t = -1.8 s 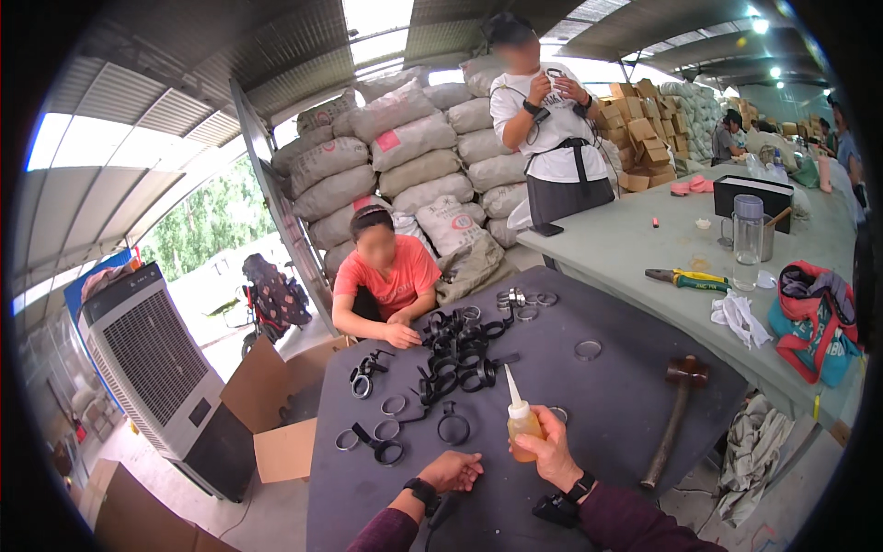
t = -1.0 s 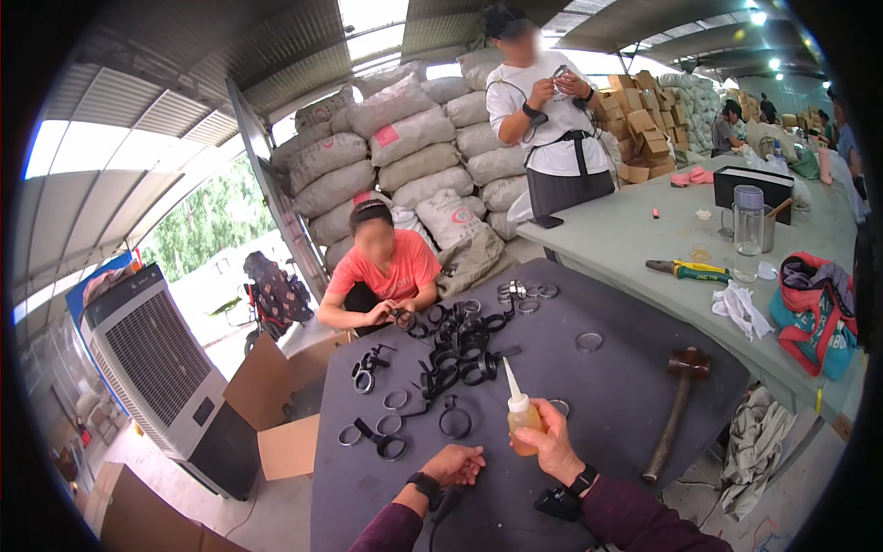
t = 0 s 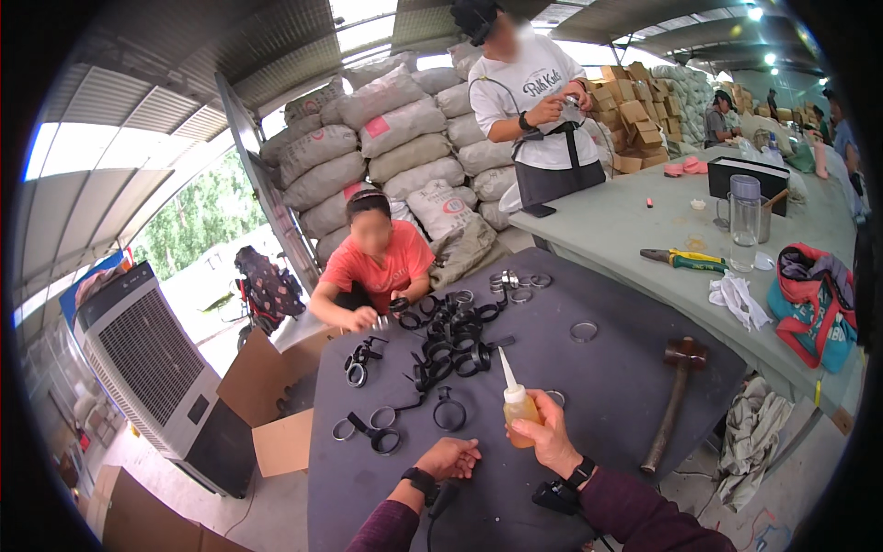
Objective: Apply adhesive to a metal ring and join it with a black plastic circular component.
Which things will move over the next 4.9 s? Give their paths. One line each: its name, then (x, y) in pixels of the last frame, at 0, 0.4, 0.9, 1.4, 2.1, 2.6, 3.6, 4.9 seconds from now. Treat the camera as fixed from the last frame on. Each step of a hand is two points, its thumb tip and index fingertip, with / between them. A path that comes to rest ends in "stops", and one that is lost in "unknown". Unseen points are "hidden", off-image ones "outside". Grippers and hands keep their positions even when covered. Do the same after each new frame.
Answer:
squeeze bottle of amber glue: (520, 414) (520, 414) (520, 414) (520, 417) (514, 408) (507, 401) (532, 381) (573, 356)
left hand: (476, 440)/(477, 457) (475, 440)/(476, 457) (476, 440)/(476, 457) (475, 443)/(476, 459) (511, 411)/(506, 401) (509, 403)/(501, 393) (504, 454)/(496, 464) (502, 457)/(497, 465)

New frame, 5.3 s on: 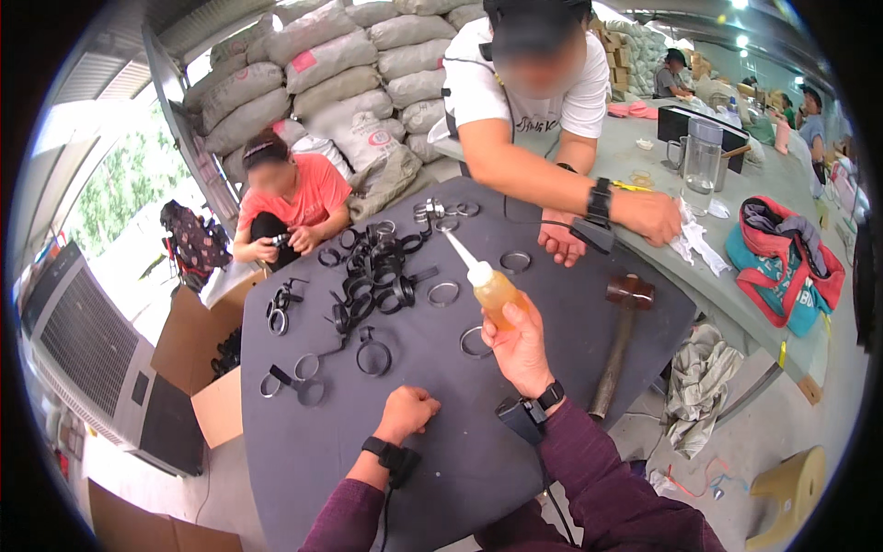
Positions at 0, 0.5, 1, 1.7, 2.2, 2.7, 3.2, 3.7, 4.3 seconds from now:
squeeze bottle of amber glue: (498, 297) (502, 293) (517, 284) (521, 277) (523, 274) (538, 186) stops
left hand: (437, 405)/(432, 411) (437, 402)/(432, 408) (439, 400)/(433, 409) (438, 401)/(432, 408) (436, 403)/(431, 409) (422, 394)/(418, 404) stops
right hand: (511, 303)/(503, 291) (511, 301)/(508, 283) (524, 292)/(526, 276) (529, 287)/(531, 274) (525, 286)/(524, 269) (444, 337)/(442, 323) (443, 338)/(439, 324) (448, 334)/(445, 323) (452, 334)/(448, 323)

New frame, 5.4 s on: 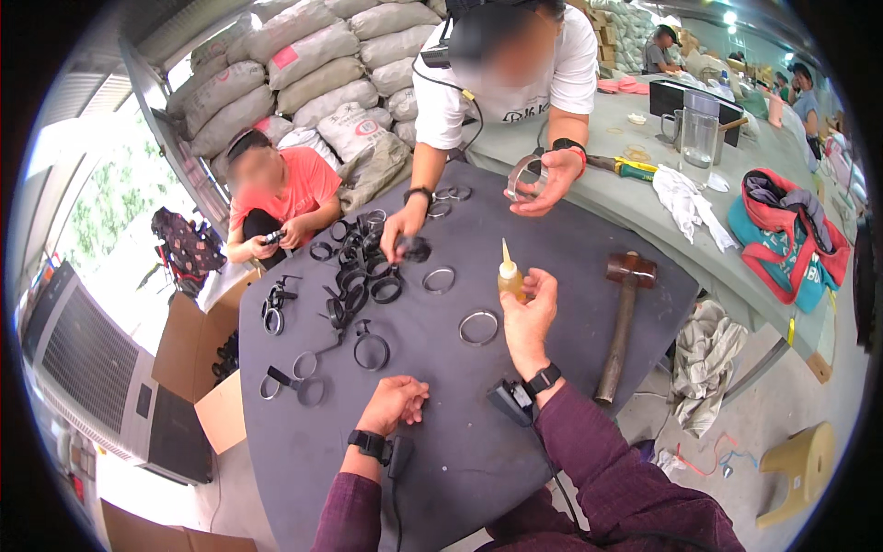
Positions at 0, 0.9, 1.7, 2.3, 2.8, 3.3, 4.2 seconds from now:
squeeze bottle of amber glue: (512, 283) (511, 284) (476, 284) (500, 276) (507, 280) stops
silver metal ring: (439, 280) (439, 280) (439, 280) (439, 280) (439, 280) (439, 279) (399, 322)
left hand: (424, 386)/(423, 396) (426, 386)/(425, 397) (427, 380)/(427, 391) (421, 335)/(419, 334) (447, 296)/(423, 266) (446, 295)/(422, 247) (408, 338)/(387, 286)
right hand: (502, 295)/(526, 275) (502, 298)/(520, 279) (481, 292)/(484, 270) (509, 284)/(502, 266) (527, 283)/(507, 268) (529, 285)/(507, 266) (523, 291)/(503, 268)

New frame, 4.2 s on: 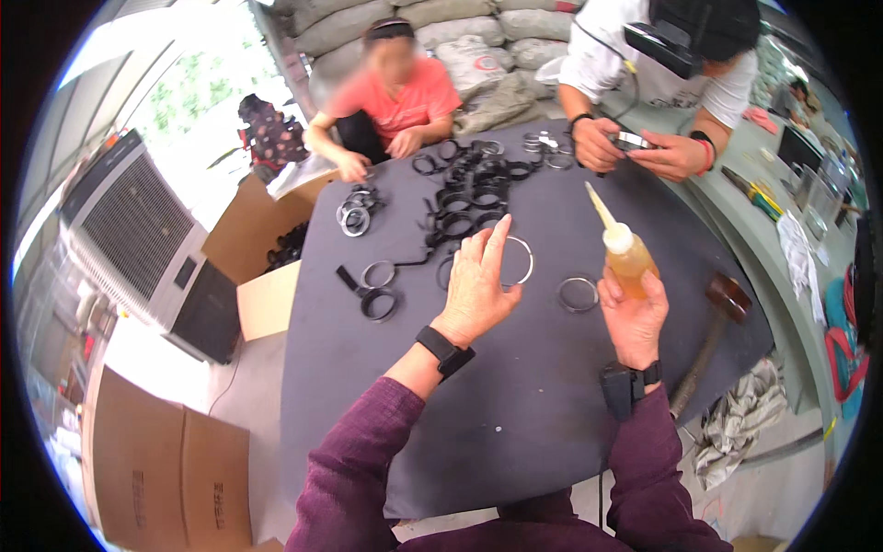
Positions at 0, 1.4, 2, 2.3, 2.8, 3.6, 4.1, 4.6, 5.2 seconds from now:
squeeze bottle of amber glue: (631, 262) (619, 261) (615, 258) (620, 259) (646, 260) (640, 258) (630, 260) (598, 269) (534, 293)
silver metal ring: (578, 294) (578, 294) (578, 294) (578, 294) (578, 294) (556, 321) (545, 322) (370, 359) (365, 358)
silver metal ring: (509, 261) hidden (382, 250) stops
black plastic ring with tab: (447, 273) (447, 273) (456, 274) (463, 286) (449, 271) stops
left hand: (507, 281)/(509, 218) (408, 230)/(394, 205) (470, 296)/(443, 246) (474, 304)/(450, 256) (528, 294)/(524, 256) (545, 338)/(539, 281) (530, 340)/(554, 303) (335, 370)/(395, 304) (364, 403)/(363, 307)
right hand: (648, 275)/(633, 244) (626, 283)/(625, 247) (627, 275)/(624, 244) (640, 271)/(626, 245) (677, 267)/(644, 243) (671, 269)/(648, 245) (654, 270)/(637, 242) (625, 281)/(596, 242) (561, 308)/(531, 258)

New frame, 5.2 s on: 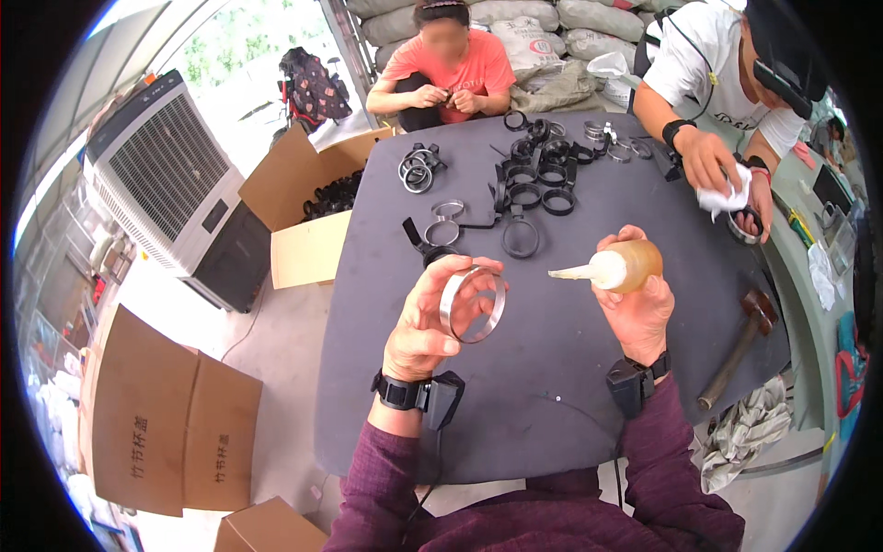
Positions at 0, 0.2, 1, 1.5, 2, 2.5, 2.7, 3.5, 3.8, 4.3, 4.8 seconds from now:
squeeze bottle of amber glue: (628, 265) (626, 271) (615, 265) (603, 272) (572, 285) (565, 291) (563, 290) (614, 249) (619, 248) (617, 255) (574, 290)
silver metal ring: (473, 305) (471, 301) (453, 286) (457, 294) (461, 296) (467, 301) (467, 301) (460, 331) (470, 345) (465, 320) (449, 314)
left hand: (456, 354)/(467, 254) (458, 350)/(467, 251) (426, 291)/(462, 249) (452, 308)/(459, 251) (454, 299)/(459, 265) (459, 301)/(464, 268) (457, 301)/(462, 268) (468, 344)/(441, 316) (457, 369)/(446, 318) (457, 348)/(466, 298) (441, 342)/(446, 276)
right hand: (653, 281)/(624, 233) (654, 287)/(623, 237) (638, 276)/(616, 235) (617, 281)/(611, 243) (570, 300)/(585, 258) (557, 310)/(577, 267) (556, 309)/(577, 267) (638, 251)/(623, 232) (644, 254)/(626, 226) (643, 258)/(621, 230) (574, 303)/(582, 263)

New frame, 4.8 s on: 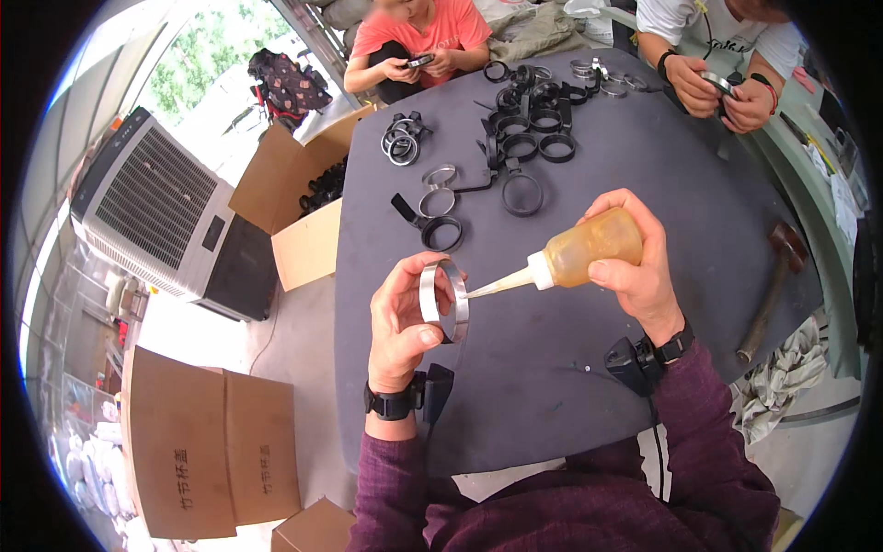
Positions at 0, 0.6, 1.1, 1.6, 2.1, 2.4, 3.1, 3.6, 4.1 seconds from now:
squeeze bottle of amber glue: (589, 248) (574, 278) (572, 289) (576, 279) (576, 287) (574, 288) (573, 277) (574, 271) (576, 259)
silver metal ring: (444, 301) (460, 301) (466, 309) (467, 304) stops
left hand: (442, 333)/(442, 253) (467, 336)/(457, 263) (473, 343)/(465, 262) (476, 355)/(457, 258) (473, 353)/(462, 261) (468, 352)/(462, 267) (459, 349)/(461, 275) stops
right hand: (591, 264)/(594, 215) (565, 302)/(583, 244) (566, 316)/(580, 256) (569, 307)/(580, 250) (561, 307)/(587, 255) (559, 315)/(578, 256) (566, 299)/(580, 252) (565, 287)/(579, 246) (568, 270)/(577, 235)

